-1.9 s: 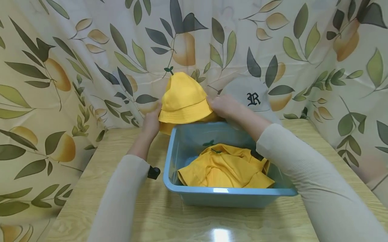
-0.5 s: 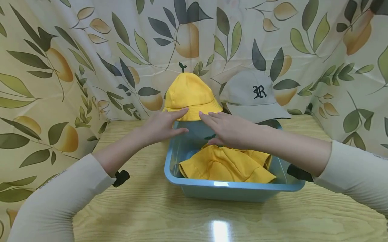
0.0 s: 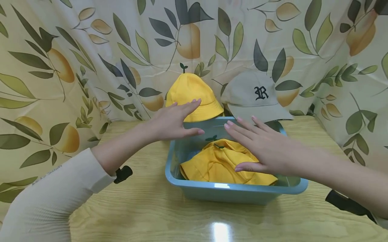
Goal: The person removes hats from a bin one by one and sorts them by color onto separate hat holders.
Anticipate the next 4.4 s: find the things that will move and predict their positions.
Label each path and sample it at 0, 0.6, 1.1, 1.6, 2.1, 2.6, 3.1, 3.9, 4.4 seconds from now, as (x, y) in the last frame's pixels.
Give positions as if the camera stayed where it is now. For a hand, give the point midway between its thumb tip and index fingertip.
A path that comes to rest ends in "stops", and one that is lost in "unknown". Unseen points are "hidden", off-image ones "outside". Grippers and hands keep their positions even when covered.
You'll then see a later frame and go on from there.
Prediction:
yellow bucket hat with green sprout: (223, 164) (223, 164) (223, 164) (223, 164) (223, 164) (223, 164) (237, 166) (233, 156) (234, 147)
left hand: (209, 116) (242, 106) (260, 123) (266, 151) (265, 166) (249, 164) (247, 165) (240, 152) (238, 141)
right hand: (237, 147) (270, 157) (281, 172) (281, 177) stops

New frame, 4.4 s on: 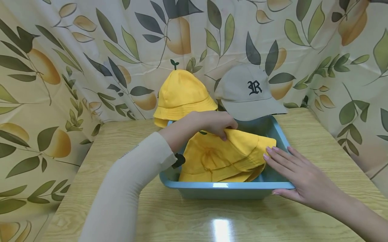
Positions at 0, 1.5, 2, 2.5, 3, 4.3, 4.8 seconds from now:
yellow bucket hat with green sprout: (223, 152) (213, 134) (204, 131) (193, 105) (179, 93) (124, 41) (119, 31)
left hand: (233, 138) (205, 107) (191, 107) (178, 110) (193, 119) (74, 63) (84, 55)
right hand: (275, 174) (260, 126) (240, 121) (231, 80) (212, 69) (185, 42) (174, 24)

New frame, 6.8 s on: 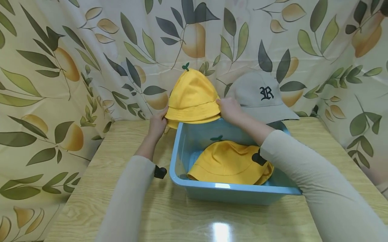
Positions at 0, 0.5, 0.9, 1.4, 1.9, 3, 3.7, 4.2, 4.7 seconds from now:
yellow bucket hat with green sprout: (193, 97) (196, 96) (197, 96) (205, 91) stops
yellow bucket hat with green sprout: (229, 164) (229, 164) (229, 164) (229, 164) (229, 164) (229, 164) (241, 170) (238, 167) (233, 161)
left hand: (175, 111) (177, 113) (185, 116) (202, 120) (229, 119) (272, 153) (263, 164) (253, 159) (248, 151)
right hand: (226, 105) (228, 110) (225, 116) (233, 130) (259, 149) (286, 186) stops

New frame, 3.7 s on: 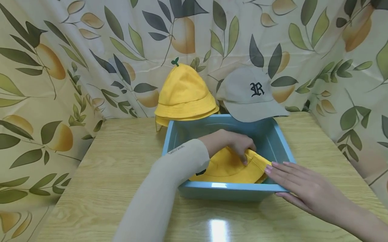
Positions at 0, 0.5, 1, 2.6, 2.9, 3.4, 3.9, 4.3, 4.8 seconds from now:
yellow bucket hat with green sprout: (232, 168) (228, 165) (222, 160) (214, 140) (213, 139) (210, 133) (201, 114) (202, 80) (173, 69)
left hand: (254, 161) (244, 156) (238, 148) (201, 120) (200, 120) (193, 116) (182, 115) (179, 123) (179, 109)
right hand: (278, 184) (277, 182) (277, 183) (249, 121) (223, 112) (229, 116) (229, 82) (232, 47) (199, 24)

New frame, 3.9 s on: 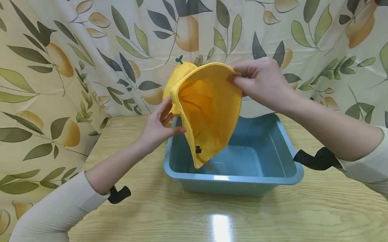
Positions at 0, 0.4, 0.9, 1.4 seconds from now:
yellow bucket hat with green sprout: (205, 109) (206, 76) (178, 66) hidden
right hand: (232, 78) (235, 45) (203, 22) unknown

